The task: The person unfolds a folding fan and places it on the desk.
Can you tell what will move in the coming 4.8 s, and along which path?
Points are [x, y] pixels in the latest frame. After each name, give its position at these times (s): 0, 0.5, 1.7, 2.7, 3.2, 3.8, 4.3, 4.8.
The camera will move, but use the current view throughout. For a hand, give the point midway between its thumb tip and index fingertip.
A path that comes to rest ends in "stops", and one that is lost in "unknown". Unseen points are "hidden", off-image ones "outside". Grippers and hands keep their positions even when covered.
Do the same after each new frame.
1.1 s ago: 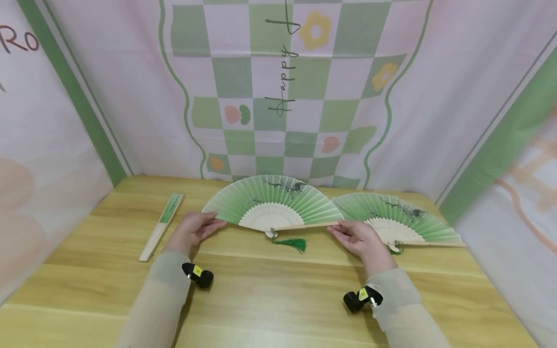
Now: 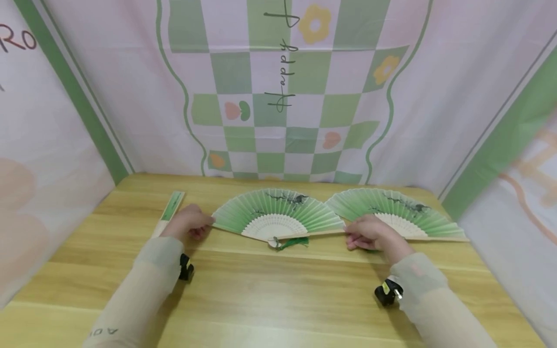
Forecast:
green folding fan without tassel: [164, 219] [164, 219] [165, 221] [174, 224] [181, 223] [208, 225] [224, 226] [240, 225]
left hand: [222, 225] [214, 223] [176, 205] [183, 220] [193, 219] [221, 219] [235, 218] [250, 216]
right hand: [355, 231] [355, 230] [287, 197] [249, 207] [238, 213] [236, 214] [244, 211] [257, 209]

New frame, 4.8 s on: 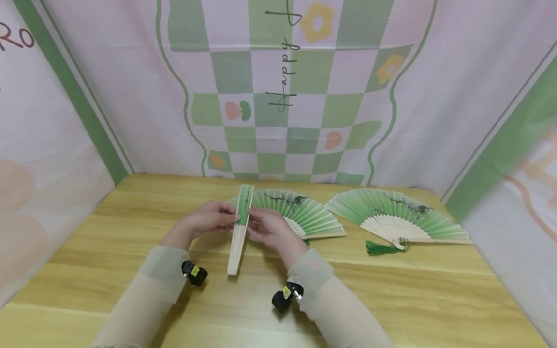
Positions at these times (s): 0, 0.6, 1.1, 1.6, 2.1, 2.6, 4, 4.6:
green folding fan without tassel: [240, 227] [259, 226] [273, 226] [285, 224] [294, 230] [301, 229] [301, 217] [299, 214]
left hand: [251, 218] [266, 213] [280, 214] [292, 211] [300, 219] [307, 227] [299, 219] [295, 216]
right hand: [257, 211] [274, 208] [286, 208] [298, 203] [311, 205] [316, 204] [328, 197] [333, 198]

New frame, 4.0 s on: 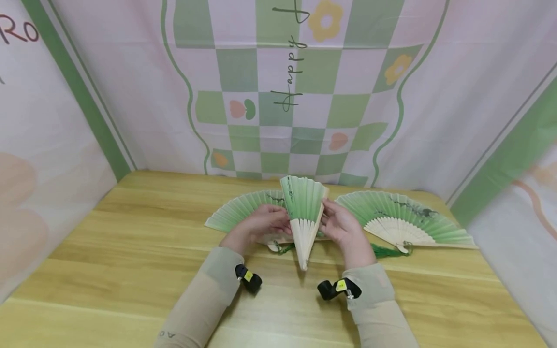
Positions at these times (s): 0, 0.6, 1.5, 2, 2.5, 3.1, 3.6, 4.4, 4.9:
green folding fan without tassel: [304, 218] [302, 215] [298, 210] [296, 206] [294, 203] [295, 201] [295, 199] [295, 197] [292, 195]
left hand: [303, 220] [298, 217] [290, 212] [284, 209] [282, 206] [279, 206] [278, 204] [274, 204] [268, 203]
right hand: [332, 198] [337, 199] [344, 200] [345, 201] [348, 201] [354, 201] [357, 202] [364, 204] [366, 204]

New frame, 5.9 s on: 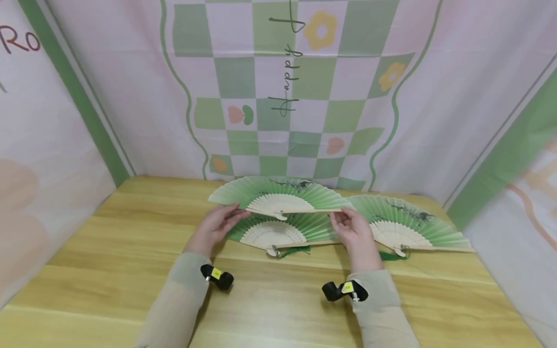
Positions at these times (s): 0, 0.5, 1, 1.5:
green folding fan without tassel: [280, 195] [243, 190] [203, 188] [164, 197]
left hand: [251, 205] [214, 204] [174, 208] [136, 220]
right hand: [355, 207] [318, 202] [280, 197] [244, 200]

